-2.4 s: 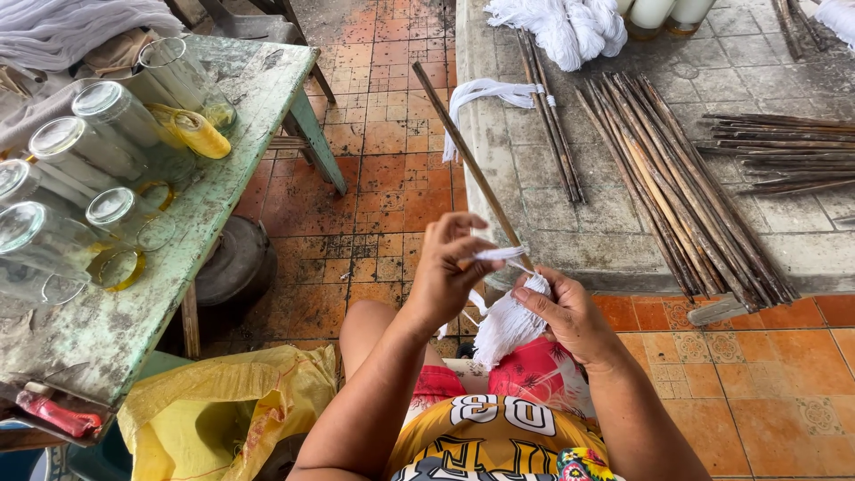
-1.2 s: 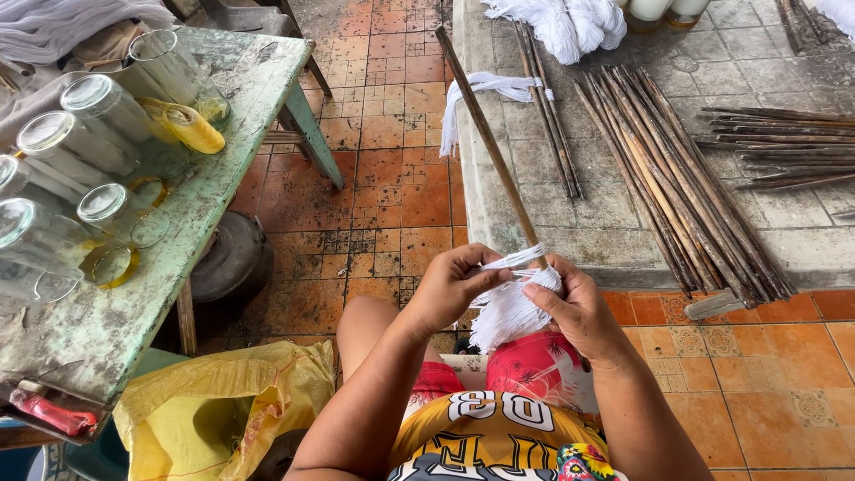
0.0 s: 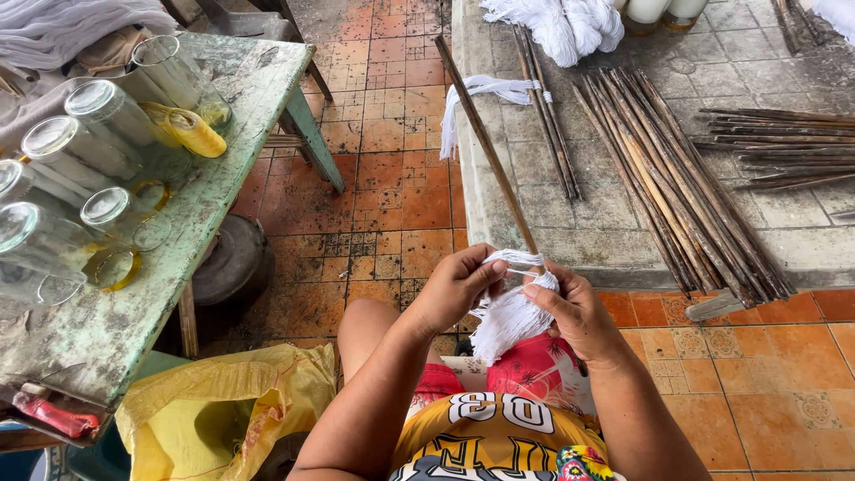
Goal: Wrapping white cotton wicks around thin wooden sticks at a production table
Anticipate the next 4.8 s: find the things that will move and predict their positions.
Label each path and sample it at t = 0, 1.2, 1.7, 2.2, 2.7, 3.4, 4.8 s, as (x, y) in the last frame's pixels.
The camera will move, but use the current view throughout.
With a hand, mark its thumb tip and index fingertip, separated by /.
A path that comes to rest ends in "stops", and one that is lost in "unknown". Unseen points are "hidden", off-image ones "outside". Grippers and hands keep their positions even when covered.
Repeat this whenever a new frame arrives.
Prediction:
thin brown wooden stick: (516, 214) (516, 212) (522, 206) (524, 204) (517, 214) (515, 220) (490, 240)
thin bunch of white cotton wicks: (505, 259) (505, 260) (510, 262) (511, 260) (505, 259) (515, 270) (465, 253)
left hand: (504, 261)/(507, 272) (515, 287)/(502, 290) (524, 299)/(518, 283) (520, 293)/(516, 277) (510, 276)/(504, 273) (523, 295)/(514, 253) (508, 304)/(511, 277)

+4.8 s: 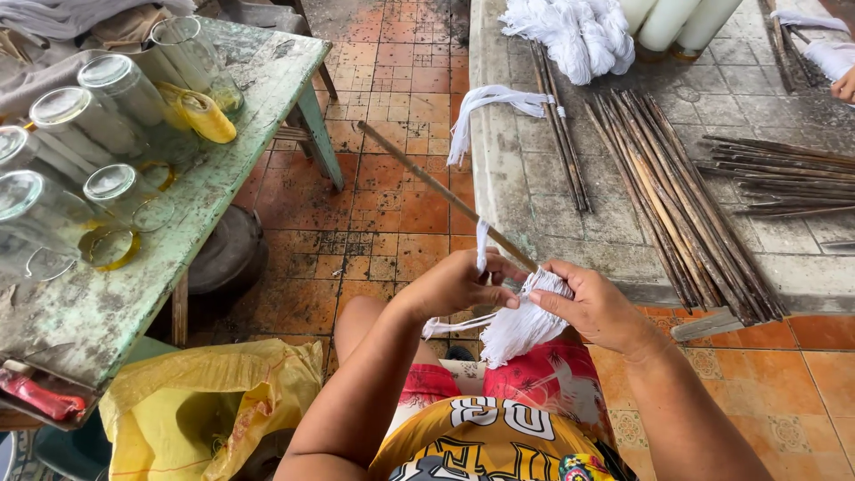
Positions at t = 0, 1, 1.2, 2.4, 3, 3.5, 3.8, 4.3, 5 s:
thin brown wooden stick: (505, 243) (512, 225) (511, 225) (523, 219) (530, 220) (526, 226) (521, 229) (514, 243) (499, 323)
thick bunch of white cotton wicks: (525, 321) (527, 315) (528, 315) (527, 311) (532, 310) (533, 315) (530, 317) (523, 321) (496, 374)
thin bunch of white cotton wicks: (481, 254) (468, 245) (472, 243) (499, 236) (502, 239) (484, 228) (505, 245) (465, 234) (462, 302)
left hand: (521, 306)/(523, 281) (488, 238)/(487, 244) (500, 256)/(493, 251) (543, 297)/(532, 270) (538, 282)/(534, 276) (506, 239)/(509, 242) (528, 286)/(524, 278) (478, 224)/(485, 216) (439, 216)/(467, 242)
right hand: (527, 296)/(525, 285) (536, 282)/(535, 275) (532, 281)/(534, 277) (536, 271)/(536, 272) (541, 272)/(543, 273) (542, 277)/(542, 277) (539, 280)/(540, 280) (537, 288)/(521, 271) (516, 345)/(502, 349)

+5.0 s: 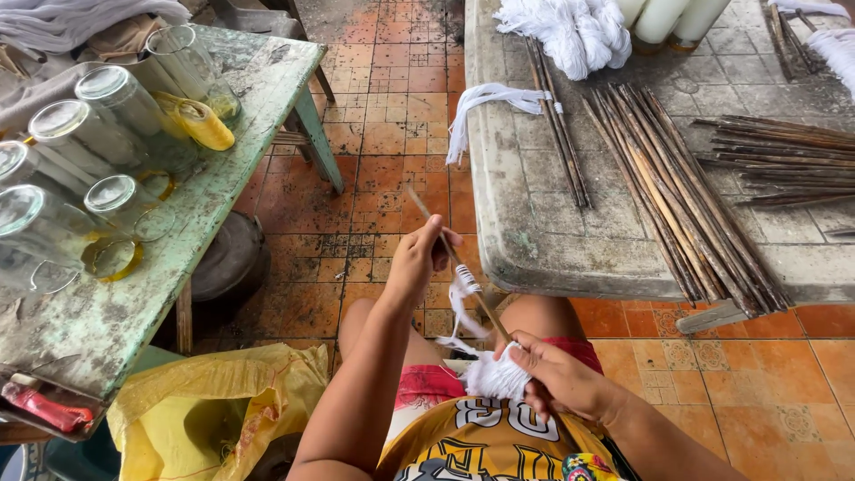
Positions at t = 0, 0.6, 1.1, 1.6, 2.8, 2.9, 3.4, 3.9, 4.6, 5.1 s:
thin brown wooden stick: (498, 325) (540, 310) (594, 321) (591, 331) (543, 341) (543, 343) (568, 332) (605, 310) (562, 334) (611, 317)
thin brown wooden stick: hidden hidden (638, 198) (620, 209) (392, 177) (396, 180) (400, 283) (509, 281) (367, 143) (563, 137)
thick bunch of white cotton wicks: (497, 375) (537, 386) (580, 392) (601, 397) (536, 405) (536, 405) (551, 401) (551, 387) (547, 396) (571, 391)
thin bunch of white cotton wicks: (461, 305) (494, 302) (574, 299) (572, 308) (492, 328) (492, 330) (518, 316) (549, 297) (365, 204) (506, 115)
left hand: (435, 219)/(463, 244) (477, 182)/(525, 203) (659, 205)/(653, 212) (620, 209)/(627, 201) (418, 194)/(403, 172) (424, 196)/(410, 176) (496, 287)/(482, 291) (384, 281)/(390, 268) (369, 168)/(380, 168) (550, 162)/(550, 130)
right hand: (516, 346)/(502, 350) (543, 297)/(526, 279) (596, 322)/(569, 268) (593, 321)/(562, 277) (545, 320)/(492, 302) (543, 320)/(491, 304) (629, 305)/(535, 267) (611, 270)/(572, 253) (547, 307)/(529, 267) (613, 296)/(599, 261)

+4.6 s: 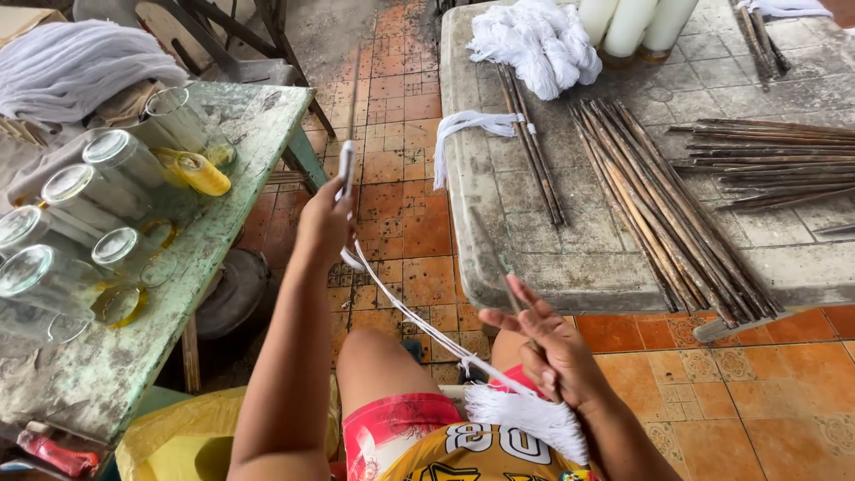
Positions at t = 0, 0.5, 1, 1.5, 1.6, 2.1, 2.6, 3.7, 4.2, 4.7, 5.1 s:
thin brown wooden stick: (540, 350) (591, 330) (568, 328) (546, 332) (546, 331) (537, 333) (494, 332) (463, 234) (470, 228) stops
thin brown wooden stick: (346, 176) (539, 154) (527, 147) stops
thick bunch of white cotton wicks: (528, 414) (555, 408) (543, 402) (533, 403) (531, 399) (525, 400) (505, 395) (473, 337) (481, 325) stops
thin bunch of white cotton wicks: (350, 234) (483, 138) (478, 142) (478, 142) (478, 142) (476, 142) (461, 145) stops
left hand: (347, 201)/(359, 199) (526, 179)/(525, 149) (487, 181)/(493, 182) (456, 235)/(460, 232) (444, 234)/(460, 225) (415, 176)/(388, 150) (441, 246)/(461, 260) (470, 293)/(469, 289) (482, 304)/(476, 292) (470, 292)/(473, 299) (467, 292)/(472, 291)
right hand: (523, 323)/(505, 284) (590, 309)/(576, 274) (565, 303)/(546, 269) (542, 309)/(522, 279) (541, 307)/(521, 279) (529, 309)/(511, 281) (483, 297)/(465, 289) (481, 299)/(479, 294) (489, 297)/(483, 296) stops

